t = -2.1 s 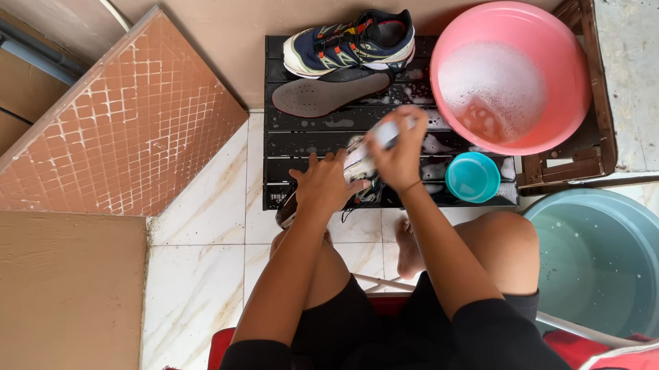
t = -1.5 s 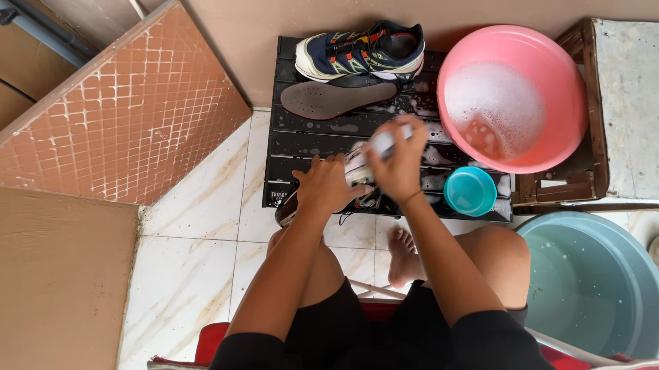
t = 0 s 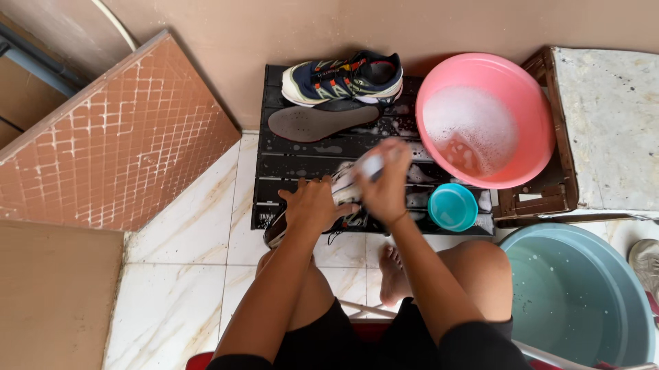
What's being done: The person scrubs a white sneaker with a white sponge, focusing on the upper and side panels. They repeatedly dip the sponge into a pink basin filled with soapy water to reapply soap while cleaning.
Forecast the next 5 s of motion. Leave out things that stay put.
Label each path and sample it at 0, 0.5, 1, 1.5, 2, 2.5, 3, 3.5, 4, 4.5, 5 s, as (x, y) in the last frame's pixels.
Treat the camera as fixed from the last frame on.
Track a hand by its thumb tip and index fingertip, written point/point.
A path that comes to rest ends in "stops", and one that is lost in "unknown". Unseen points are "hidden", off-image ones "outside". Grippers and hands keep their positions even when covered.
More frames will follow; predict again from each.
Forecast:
white scrubbing sponge: (373, 164) (377, 148) (381, 175) (358, 189) (363, 188) (373, 179) (388, 169) (393, 165) (390, 164) (358, 183) (369, 175)
right hand: (353, 169)/(372, 154) (361, 153)/(376, 136) (362, 177)/(378, 165) (336, 196)/(354, 179) (343, 193)/(360, 180) (351, 180)/(376, 172) (375, 165)/(391, 166) (378, 162)/(399, 162) (374, 164)/(392, 157) (338, 189)/(351, 179) (348, 177)/(372, 166)

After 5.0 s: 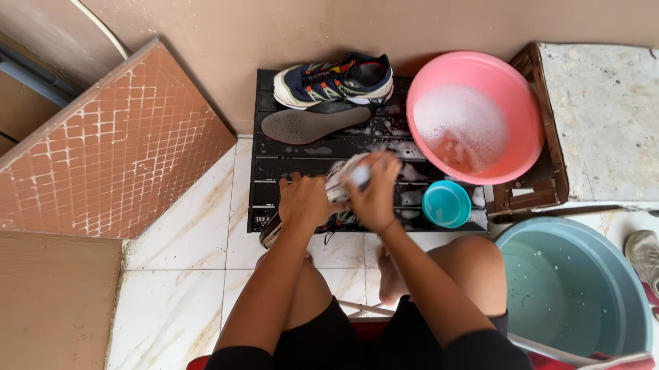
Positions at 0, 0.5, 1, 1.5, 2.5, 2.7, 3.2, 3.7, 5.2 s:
white scrubbing sponge: (361, 175) (380, 165) (377, 162) (354, 180) (381, 157) (381, 155) (356, 159) (352, 157) (355, 178)
right hand: (341, 177)/(363, 166) (363, 161)/(382, 161) (360, 164)/(378, 156) (336, 186)/(349, 176) (369, 154)/(384, 153) (367, 155)/(383, 149) (339, 168)/(351, 150) (335, 162)/(347, 148) (338, 179)/(351, 170)

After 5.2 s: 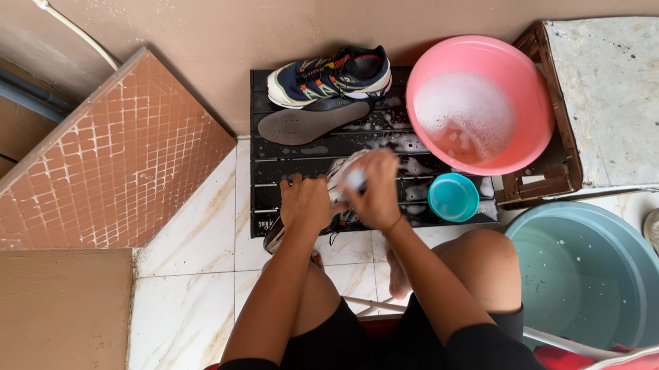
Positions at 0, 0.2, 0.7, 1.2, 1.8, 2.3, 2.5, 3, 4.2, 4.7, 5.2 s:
white scrubbing sponge: (356, 178) (351, 185) (371, 161) (378, 154) (367, 153) (377, 142) (364, 147) (333, 167) (371, 170) (384, 157) (373, 168)
right hand: (339, 180)/(352, 169) (333, 189)/(346, 176) (352, 163)/(371, 153) (362, 156)/(379, 146) (351, 156)/(366, 144) (364, 145)/(380, 129) (346, 152)/(365, 131) (319, 180)/(323, 154) (350, 171)/(372, 163) (372, 160)/(389, 151) (356, 171)/(373, 165)

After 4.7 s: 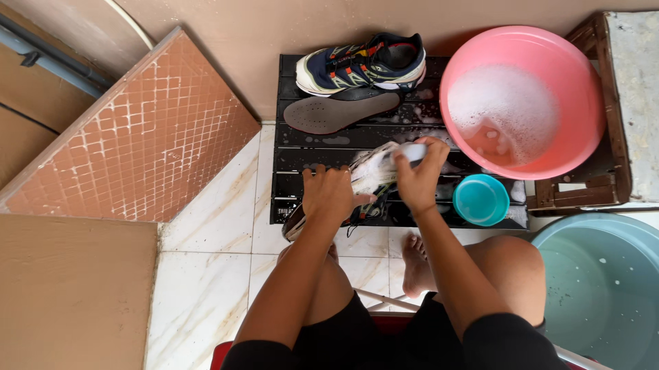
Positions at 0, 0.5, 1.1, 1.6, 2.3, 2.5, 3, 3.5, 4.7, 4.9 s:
white scrubbing sponge: (412, 152) (399, 163) (398, 161) (375, 181) (408, 155) (379, 174) (377, 172) (404, 147) (392, 144) (396, 131)
left hand: (373, 201)/(342, 174) (373, 201)/(342, 176) (371, 202)/(343, 178) (361, 195)/(343, 177) (371, 200)/(344, 178) (361, 194)/(345, 175) (360, 195)/(344, 177) (375, 201)/(343, 176) stops
right hand: (399, 154)/(417, 146) (381, 164)/(399, 160) (380, 161)/(396, 156) (356, 181)/(377, 173) (391, 152)/(416, 156) (357, 176)/(382, 170) (357, 174)/(379, 167) (387, 147)/(410, 141) (376, 151)/(394, 131) (380, 133)/(398, 114)

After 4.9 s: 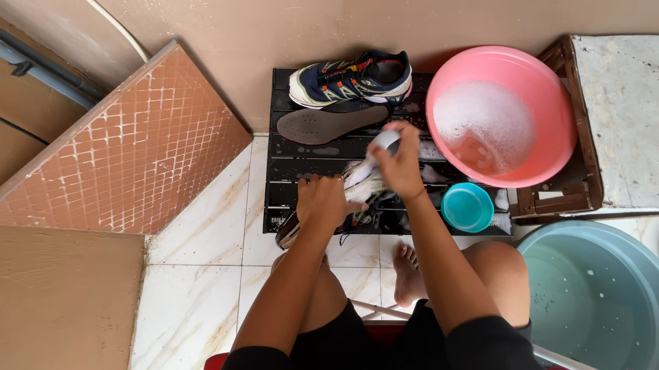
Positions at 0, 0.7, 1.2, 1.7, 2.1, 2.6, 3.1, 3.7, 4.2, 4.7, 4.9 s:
white scrubbing sponge: (386, 141) (398, 148) (383, 174) (374, 181) (394, 173) (384, 177) (371, 184) (385, 167) (371, 179) (387, 160) (395, 155)
right hand: (371, 143)/(387, 125) (388, 150)/(405, 138) (365, 175)/(388, 164) (353, 181)/(376, 175) (372, 167)/(396, 172) (366, 178)/(383, 182) (357, 192)/(373, 175) (372, 175)/(391, 155) (353, 187)/(369, 171) (372, 166)/(389, 153) (381, 161)/(398, 149)

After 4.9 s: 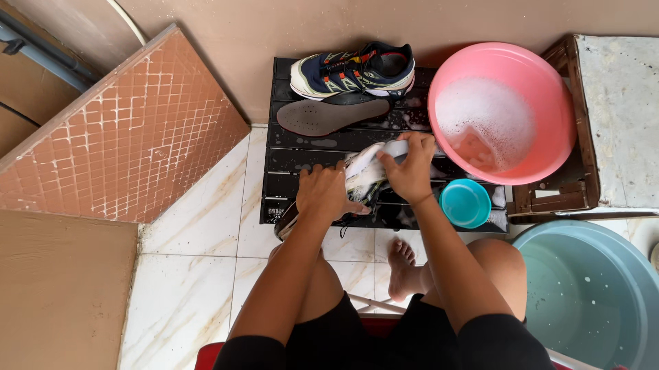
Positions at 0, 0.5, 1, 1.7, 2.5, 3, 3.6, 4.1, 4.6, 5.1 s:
white scrubbing sponge: (395, 148) (373, 165) (380, 165) (404, 140) (392, 129) (386, 130) (396, 130) (397, 138) (382, 145) (396, 144)
right hand: (382, 154)/(399, 143) (358, 174)/(374, 156) (363, 167)/(383, 157) (392, 139)/(410, 135) (381, 128)/(399, 121) (373, 132)/(390, 116) (387, 130)/(399, 123) (386, 143)/(401, 130) (366, 149)/(385, 134) (383, 148)/(400, 139)

